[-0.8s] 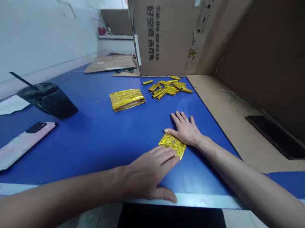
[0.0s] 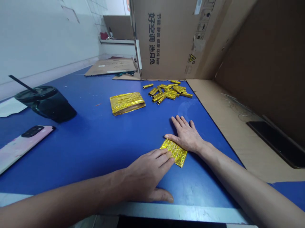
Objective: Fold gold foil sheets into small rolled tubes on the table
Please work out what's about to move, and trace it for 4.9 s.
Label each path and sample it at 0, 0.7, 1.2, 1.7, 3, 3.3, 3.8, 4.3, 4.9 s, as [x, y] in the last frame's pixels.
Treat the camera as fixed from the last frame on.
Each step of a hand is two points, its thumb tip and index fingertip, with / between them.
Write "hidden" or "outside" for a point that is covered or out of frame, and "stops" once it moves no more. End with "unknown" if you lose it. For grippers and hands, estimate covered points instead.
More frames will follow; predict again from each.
gold foil sheet: [174, 153] [174, 152] [176, 152] [175, 152] [174, 153] [175, 153] [174, 152] [175, 151] [170, 143]
left hand: [175, 205]/[175, 161] [176, 207]/[175, 161] [176, 190]/[176, 146] [172, 204]/[172, 154] outside/[183, 167] outside/[184, 168] outside/[187, 169] outside/[187, 169] [197, 196]/[184, 155]

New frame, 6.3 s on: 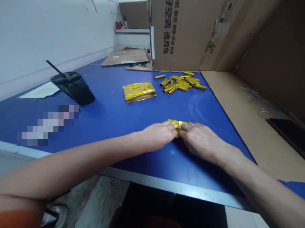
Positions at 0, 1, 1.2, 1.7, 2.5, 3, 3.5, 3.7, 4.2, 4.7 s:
left hand: [172, 136]/[174, 136] [172, 132]/[172, 132] [172, 131]/[171, 132] [171, 132]/[170, 133] [170, 129]/[170, 130] [170, 128]/[170, 129] [171, 128]/[170, 129] [170, 128]/[169, 128] [170, 129]/[170, 123] [170, 130]/[171, 129]
right hand: [182, 136]/[180, 138] [184, 134]/[179, 130] [184, 132]/[182, 134] [182, 134]/[179, 135] [184, 130]/[180, 132] [183, 130]/[182, 132] [183, 129]/[181, 131] [183, 129]/[181, 131] [183, 130]/[182, 128] [181, 133]/[179, 131]

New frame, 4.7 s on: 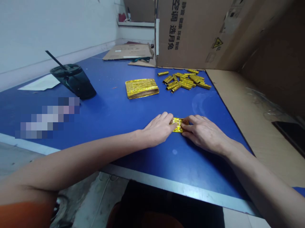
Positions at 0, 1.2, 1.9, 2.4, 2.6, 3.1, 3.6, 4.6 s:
gold foil sheet: [177, 125] [179, 125] [179, 123] [180, 123] [180, 124] [180, 123] [180, 123] [190, 123]
left hand: [172, 128]/[173, 128] [169, 132]/[170, 133] [170, 123]/[174, 124] [173, 124]/[173, 127] [173, 121]/[174, 123] [175, 119]/[172, 122] [176, 120]/[174, 123] [185, 121]/[183, 127]
right hand: [184, 132]/[181, 131] [189, 132]/[185, 134] [188, 132]/[183, 131] [189, 124]/[183, 125] [188, 122]/[184, 124] [189, 122]/[184, 123] [188, 120]/[185, 119] [202, 114]/[204, 115]

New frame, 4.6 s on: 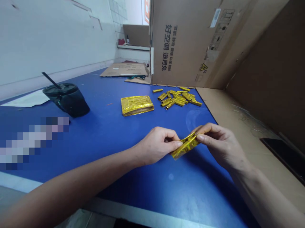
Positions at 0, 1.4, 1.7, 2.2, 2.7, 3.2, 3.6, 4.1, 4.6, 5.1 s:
gold foil sheet: [186, 146] [187, 149] [187, 147] [186, 147] [184, 140] [182, 136] [178, 137] [175, 141] [172, 136] [171, 133]
left hand: [181, 143]/[180, 150] [179, 155]/[180, 155] [177, 156]/[187, 145] [187, 161]/[184, 151] [177, 140]/[182, 141] [173, 134]/[179, 135] [170, 133]/[173, 136] [170, 133]/[169, 135] [173, 131]/[171, 129] [171, 126]/[170, 126]
right hand: [197, 136]/[198, 137] [192, 136]/[194, 132] [192, 134]/[195, 131] [191, 135]/[192, 131] [194, 133]/[194, 126] [191, 134]/[189, 135] [186, 135]/[185, 139] [186, 143]/[185, 147] [183, 148]/[170, 139] unknown

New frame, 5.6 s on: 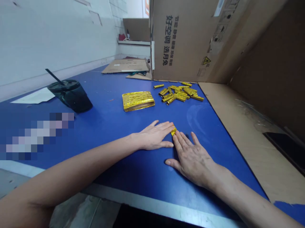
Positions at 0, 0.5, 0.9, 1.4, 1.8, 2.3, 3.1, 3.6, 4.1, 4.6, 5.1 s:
gold foil sheet: [173, 132] [174, 132] [174, 131] [176, 132] [178, 133] [176, 133] [178, 132] [178, 131] [180, 132] [178, 132] [176, 135]
right hand: [165, 159]/[172, 136] [171, 168]/[177, 142] [167, 166]/[172, 140] [183, 153]/[181, 135] [188, 147]/[184, 134] [178, 155]/[179, 132] [185, 135]/[181, 133] [186, 127]/[184, 131] [187, 125]/[186, 130] [184, 131]/[183, 128] [183, 134]/[181, 133]

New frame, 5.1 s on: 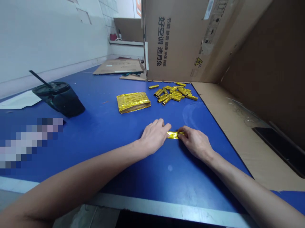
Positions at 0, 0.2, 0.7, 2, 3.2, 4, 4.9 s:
left hand: [168, 134]/[169, 130] [169, 137]/[169, 138] [171, 147]/[172, 136] [179, 161]/[177, 137] unknown
right hand: [180, 133]/[178, 132] [181, 134]/[180, 131] [169, 160]/[170, 136] [181, 157]/[181, 137] [179, 154]/[179, 135] [181, 156]/[178, 136] [178, 156]/[176, 143]

